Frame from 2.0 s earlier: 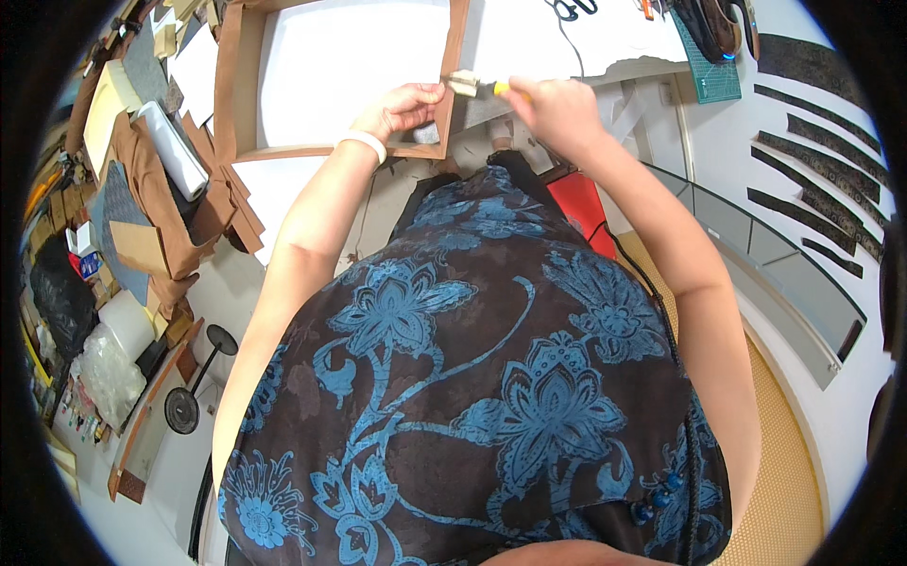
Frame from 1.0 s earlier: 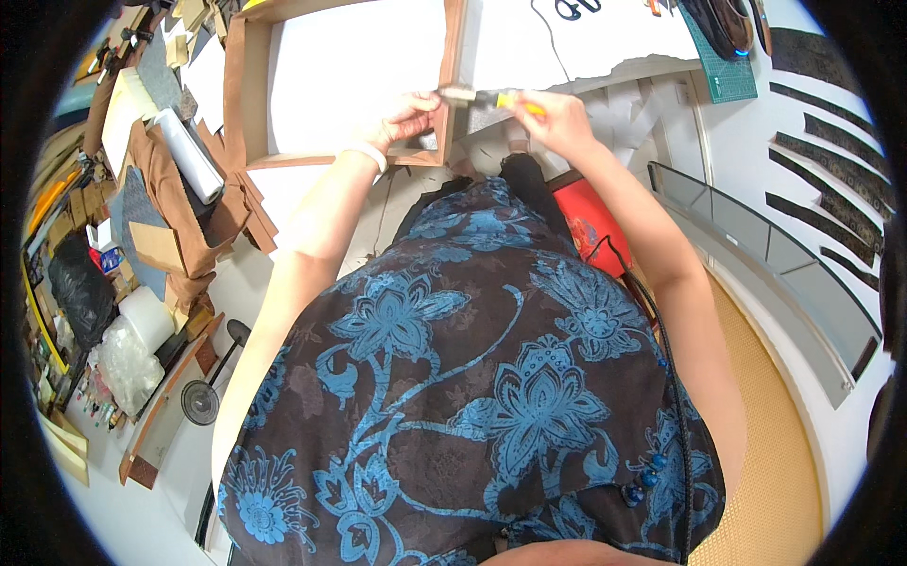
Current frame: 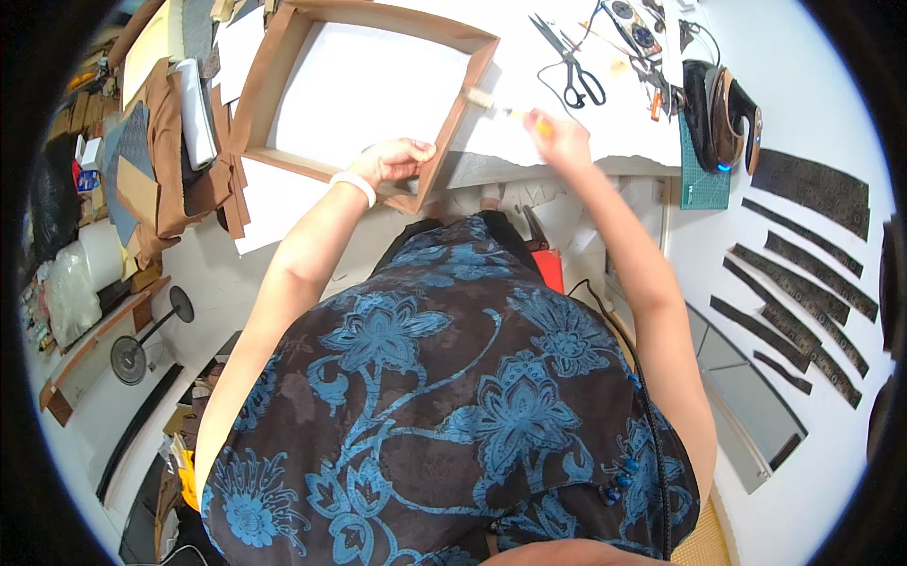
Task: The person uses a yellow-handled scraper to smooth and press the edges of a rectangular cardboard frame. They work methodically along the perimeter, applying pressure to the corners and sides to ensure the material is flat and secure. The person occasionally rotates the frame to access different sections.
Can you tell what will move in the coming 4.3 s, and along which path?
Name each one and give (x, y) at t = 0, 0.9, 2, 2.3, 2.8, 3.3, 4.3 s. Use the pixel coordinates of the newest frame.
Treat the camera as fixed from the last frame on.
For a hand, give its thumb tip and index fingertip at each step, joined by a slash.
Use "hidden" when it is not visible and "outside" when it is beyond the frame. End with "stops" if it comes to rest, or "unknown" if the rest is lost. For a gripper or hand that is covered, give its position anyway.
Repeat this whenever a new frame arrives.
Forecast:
brown rectangular cardboard frame: (363, 99) (375, 109) (393, 106) (392, 111) (390, 106) (379, 100) (365, 90)
yellow-handled scraper: (507, 112) (490, 107) (460, 212) (458, 216) (470, 201) (511, 114) (493, 1)
left hand: (433, 151)/(437, 152) (453, 146)/(455, 149) (478, 139)/(480, 142) (481, 140)/(481, 143) (474, 142)/(476, 144) (435, 156)/(437, 157) (360, 193)/(352, 184)
right hand: (523, 125)/(527, 124) (502, 113)/(511, 108) (480, 220)/(489, 218) (470, 222)/(484, 218) (492, 207)/(503, 201) (527, 125)/(531, 123) (506, 12)/(499, 28)

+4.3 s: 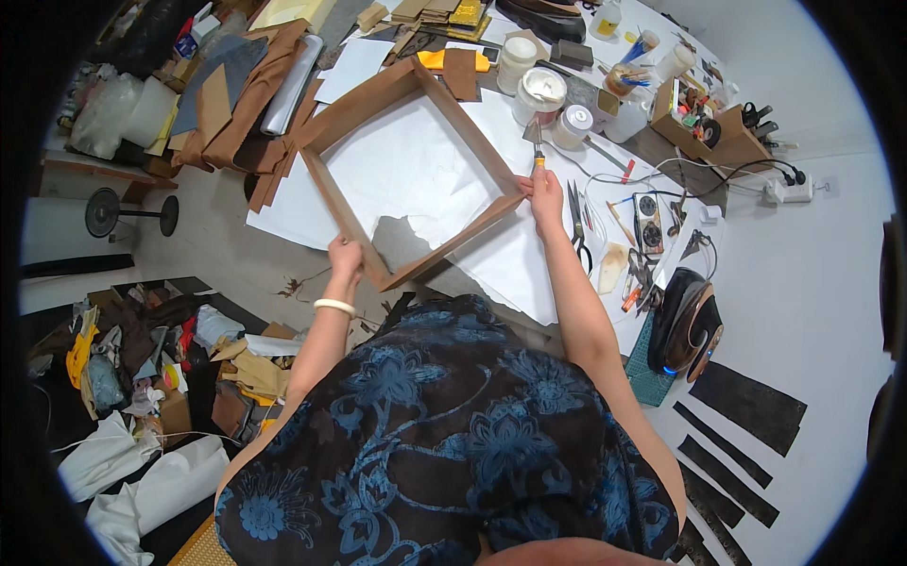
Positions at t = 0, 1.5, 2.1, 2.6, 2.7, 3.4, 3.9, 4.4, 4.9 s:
brown rectangular cardboard frame: (408, 170) (392, 208) (390, 212) (390, 212) (391, 211) (390, 209) (390, 213) stops
yellow-handled scraper: (539, 153) (515, 265) (491, 285) (486, 270) (486, 272) (492, 260) (491, 275) (485, 274) (484, 287)
left hand: (358, 244)/(357, 234) (452, 270)/(459, 267) (454, 272)/(463, 270) (456, 272)/(463, 271) (456, 272)/(464, 271) (460, 238)/(465, 244) stops
right hand: (542, 166)/(531, 177) (524, 279)/(522, 285) (508, 293)/(506, 291) (501, 282)/(498, 280) (500, 284)/(498, 281) (506, 265)/(511, 269) (498, 276)/(512, 280) (493, 277)/(507, 281) (492, 289)/(506, 293)

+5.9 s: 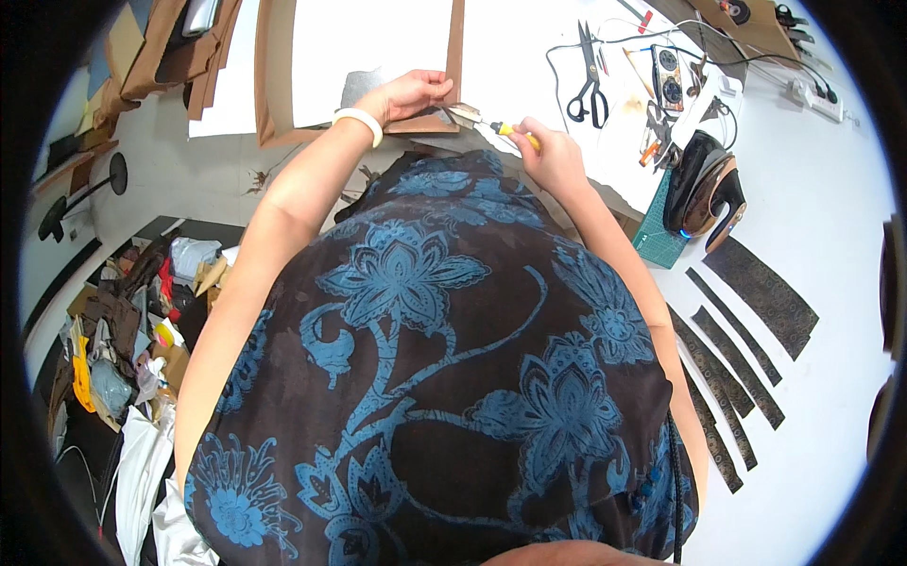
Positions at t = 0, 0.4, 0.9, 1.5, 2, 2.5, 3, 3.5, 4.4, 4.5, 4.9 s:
brown rectangular cardboard frame: (359, 57) (360, 33) (357, 38) (359, 47) (359, 49) (358, 42) (357, 41) (358, 29) (362, 46) stops
yellow-handled scraper: (493, 126) (494, 119) (498, 100) (488, 85) (491, 84) (487, 100) (492, 62) (495, 63) (492, 40) (495, 57) (495, 71)
left hand: (456, 83)/(454, 90) (448, 61)/(450, 71) (445, 71)/(445, 73) (448, 74)/(450, 75) (449, 69)/(455, 72) (446, 47)/(454, 53) (447, 52)/(454, 55) (445, 30)/(454, 37) stops
right hand: (513, 139)/(521, 139) (513, 131)/(518, 130) (516, 106)/(522, 106) (508, 97)/(512, 92) (512, 92)/(517, 90) (502, 113)/(504, 119) (507, 76)/(512, 82) (508, 74)/(513, 79) (515, 56)/(521, 56) (516, 68)/(521, 68) (518, 70)/(525, 71)

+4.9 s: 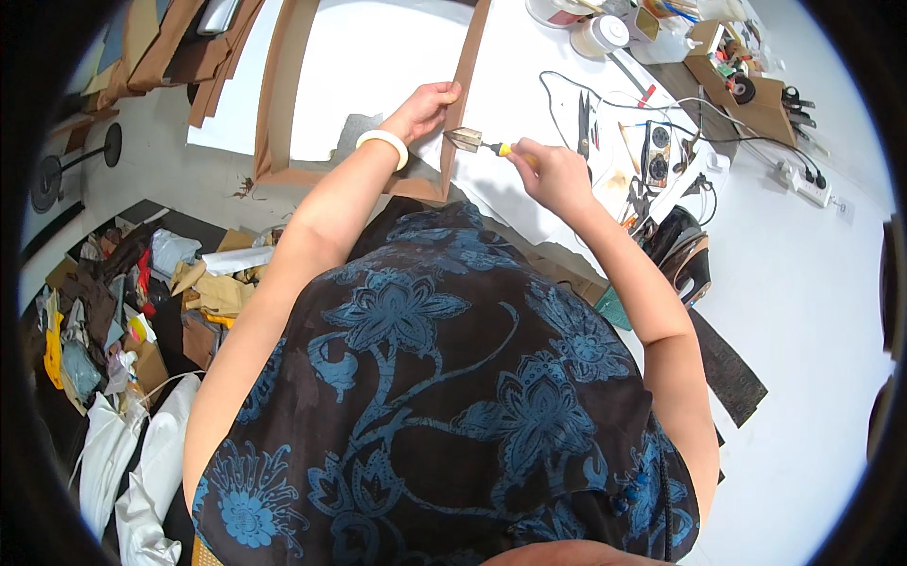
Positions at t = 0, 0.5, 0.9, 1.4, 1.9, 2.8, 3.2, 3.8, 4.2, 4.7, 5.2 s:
brown rectangular cardboard frame: (368, 88) (372, 65) (367, 62) (370, 69) (369, 76) (370, 68) (369, 62) (371, 61) (366, 74) stops
yellow-handled scraper: (493, 146) (505, 116) (503, 105) (506, 83) (498, 125) (493, 123) (491, 102) (512, 56) (513, 69) (514, 51) (509, 68)
left hand: (461, 85)/(468, 92) (455, 63)/(463, 70) (449, 74)/(458, 70) (462, 73)/(465, 74) (468, 72)/(470, 73) (454, 73)/(456, 78) (452, 50)/(461, 55) (462, 53)/(462, 58) (461, 58)/(462, 59) (471, 53)/(470, 58) (465, 46)/(473, 54)
right hand: (515, 149)/(521, 149) (520, 128)/(525, 130) (518, 114)/(522, 116) (522, 101)/(524, 97) (519, 132)/(525, 131) (506, 136)/(506, 141) (506, 115)/(507, 118) (527, 76)/(528, 82) (532, 84)/(537, 87) (532, 68)/(539, 69) (531, 81)/(536, 80)

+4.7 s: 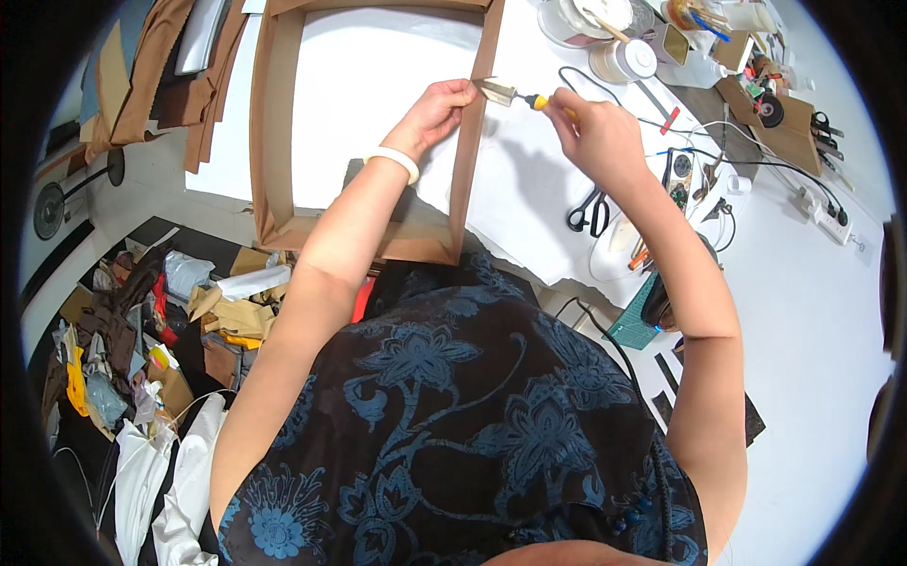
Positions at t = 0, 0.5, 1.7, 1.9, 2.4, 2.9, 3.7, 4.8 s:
brown rectangular cardboard frame: (368, 125) (367, 118) (363, 108) (363, 107) (367, 101) (363, 112) (366, 121) (361, 119)
yellow-handled scraper: (526, 98) (521, 118) (528, 68) (519, 102) (523, 78) (518, 127) (576, 181) (583, 194)
left hand: (477, 87)/(476, 94) (469, 80)/(479, 87) (475, 67)/(476, 68) (470, 70)/(475, 68) (468, 67)/(470, 69) (460, 60)/(468, 63) (398, 221)/(426, 174) (507, 127)/(499, 121)
right hand: (547, 120)/(554, 118) (545, 133)/(551, 130) (551, 90)/(557, 91) (542, 114)/(546, 113) (541, 103)/(543, 103) (542, 139)/(542, 136) (587, 205)/(581, 211) (592, 217)/(584, 223)

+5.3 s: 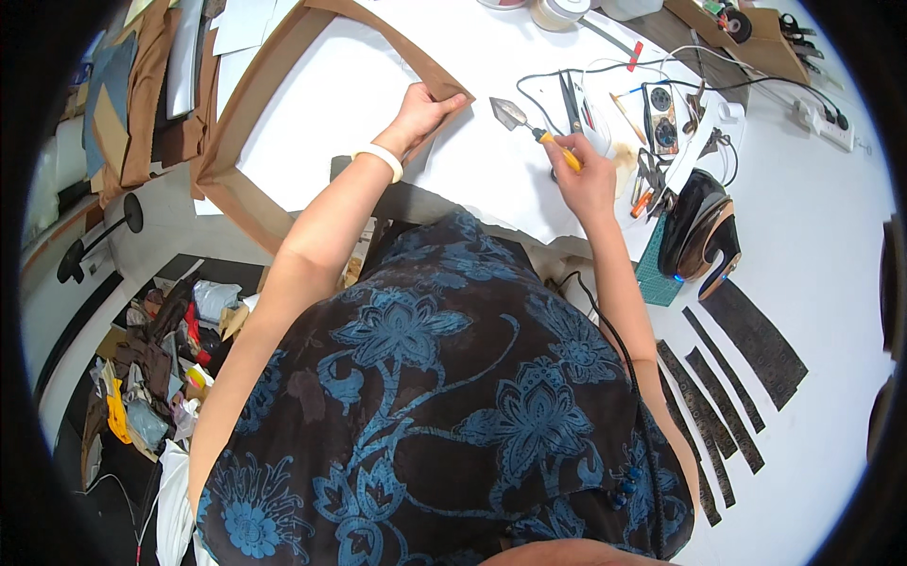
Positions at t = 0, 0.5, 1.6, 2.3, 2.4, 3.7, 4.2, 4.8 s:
yellow-handled scraper: (536, 132) (516, 121) (503, 130) (489, 135) (491, 146) (463, 155) (452, 174) (465, 147)
left hand: (465, 99)/(465, 95) (468, 99)/(470, 96) (460, 101)/(462, 106) (459, 104)/(467, 98) (459, 104)/(467, 99) (429, 129)/(430, 135) stops
right hand: (550, 145)/(558, 149) (529, 132)/(542, 136) (518, 154)/(526, 158) (501, 158)/(513, 162) (500, 158)/(511, 161) (479, 178)/(493, 183) (464, 193)/(475, 194) (476, 169)/(481, 161)

